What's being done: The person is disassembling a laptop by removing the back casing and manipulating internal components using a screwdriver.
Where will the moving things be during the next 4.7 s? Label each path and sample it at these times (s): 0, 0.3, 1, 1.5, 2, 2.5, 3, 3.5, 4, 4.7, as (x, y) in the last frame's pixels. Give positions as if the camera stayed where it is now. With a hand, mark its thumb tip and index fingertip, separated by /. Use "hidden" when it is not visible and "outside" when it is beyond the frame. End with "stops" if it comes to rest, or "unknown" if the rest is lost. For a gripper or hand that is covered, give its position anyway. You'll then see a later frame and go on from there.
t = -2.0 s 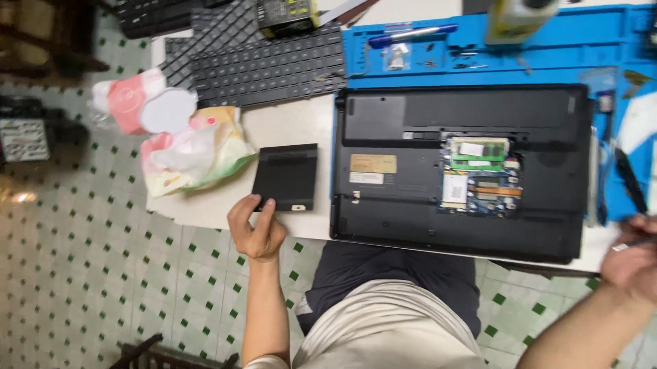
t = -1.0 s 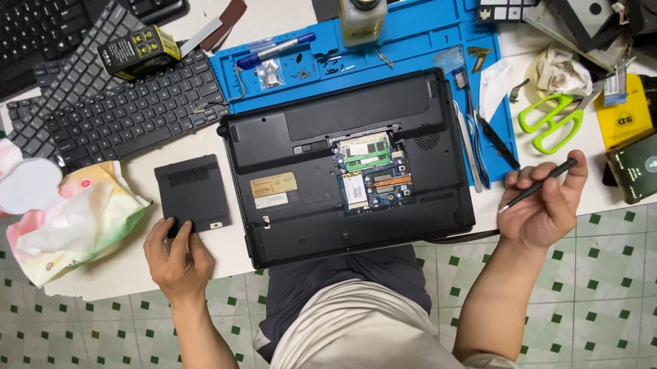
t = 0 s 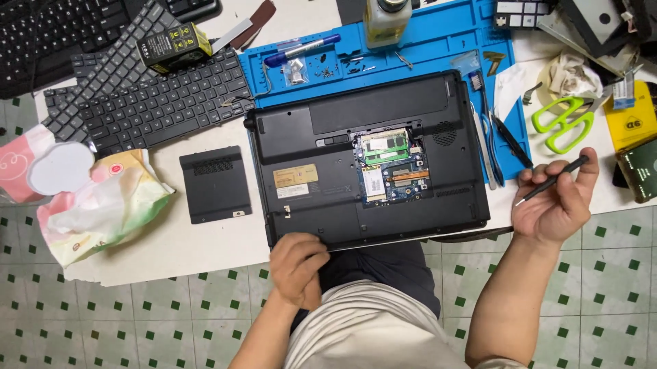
black precision screwdriver: (551, 181) (553, 177) (549, 171) (541, 185) (532, 183) (533, 177) (528, 174) stops
left hand: (308, 264)/(328, 258) (346, 312)/(347, 303) outside (239, 220)/(256, 222) (233, 221)/(248, 225) (235, 221)/(252, 226) (238, 218)/(255, 224) (239, 215)/(258, 223) stops
right hand: (563, 175)/(587, 155) (564, 170)/(586, 152) (559, 165)/(586, 147) (550, 179)/(578, 158) (540, 177)/(573, 158) (539, 172)/(578, 156) (535, 168)/(569, 152) stops

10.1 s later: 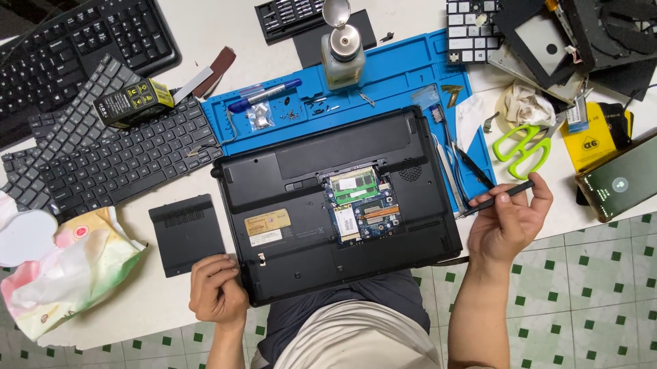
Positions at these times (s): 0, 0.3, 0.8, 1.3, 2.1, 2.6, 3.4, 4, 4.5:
black precision screwdriver: (496, 200) (496, 199) (495, 200) (495, 199) (494, 199) (496, 199) (479, 186) (474, 180) (465, 179)
right hand: (501, 194)/(530, 176) (501, 194)/(530, 176) (501, 194)/(531, 176) (501, 194)/(531, 176) (500, 193)/(530, 176) (501, 193)/(532, 177) (474, 181)/(519, 186) (474, 179)/(514, 185) (454, 177)/(492, 179)

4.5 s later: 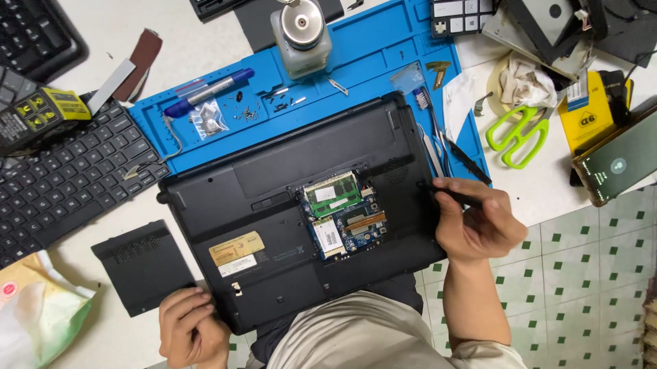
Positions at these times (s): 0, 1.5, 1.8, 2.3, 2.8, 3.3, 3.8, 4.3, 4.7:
black precision screwdriver: (459, 198) (445, 198) (442, 201) (449, 192) (443, 190) (441, 190) (451, 193) (448, 191) (444, 191)
left hand: (189, 298)/(213, 311) (184, 311)/(206, 320) (183, 311)/(206, 319) (188, 301)/(210, 313) (190, 300)/(212, 313) (190, 302)/(212, 315) stops
right hand: (445, 190)/(493, 205) (430, 191)/(471, 200) (439, 193)/(466, 208) (435, 184)/(484, 200) (443, 189)/(472, 194) (430, 185)/(470, 191) (443, 188)/(481, 197) (437, 188)/(478, 192) (422, 187)/(475, 189)

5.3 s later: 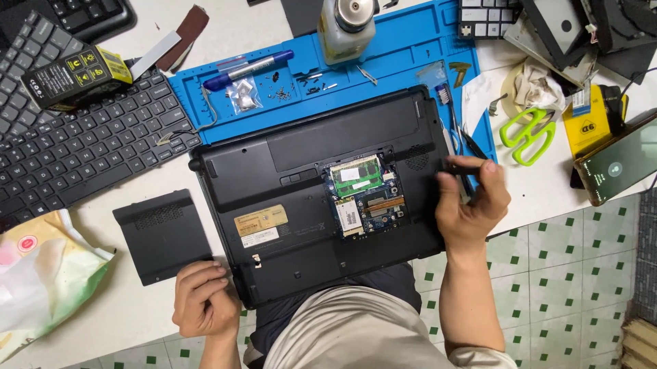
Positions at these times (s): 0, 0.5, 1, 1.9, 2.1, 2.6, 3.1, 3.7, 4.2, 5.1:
black precision screwdriver: (460, 171) (461, 170) (463, 173) (474, 174) (487, 175) (504, 179) (515, 174) (511, 169) (519, 167) (525, 171)
left hand: (205, 272)/(225, 284) (204, 270)/(225, 283) (205, 270)/(225, 281) (204, 268)/(225, 281) (204, 269)/(226, 280) (193, 270)/(215, 279) (186, 278)/(194, 276) (193, 269)/(196, 270) (202, 269)/(203, 268) (203, 278)/(216, 280)
right hand: (448, 171)/(490, 168) (458, 174)/(491, 168) (456, 176)/(493, 173) (465, 173)/(511, 174) (479, 172)/(533, 180) (491, 180)/(551, 190) (495, 179)/(562, 179) (493, 176)/(563, 169) (498, 168)/(566, 169) (513, 162)/(577, 171)

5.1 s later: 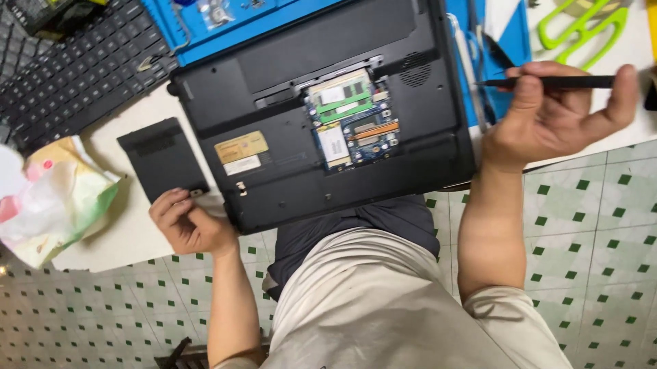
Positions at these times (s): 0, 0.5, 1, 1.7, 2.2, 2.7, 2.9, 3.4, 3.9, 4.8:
black precision screwdriver: (549, 82) (522, 67) (418, 154) (269, 238) (261, 238) (251, 243) (257, 248) (248, 247) (239, 245) (259, 247)
left hand: (183, 204)/(191, 205) (181, 211)/(193, 214) (178, 211)/(186, 217) (173, 209)/(181, 216) (169, 205)/(186, 216) stops
right hand: (537, 72)/(625, 75) (549, 66)/(538, 57) (443, 153)/(441, 150) (277, 235)/(279, 254) (266, 235)/(269, 250) (258, 240)/(253, 262) (254, 243)/(242, 246) (250, 263)/(238, 245) (237, 255)/(238, 242) (263, 257)/(258, 237)

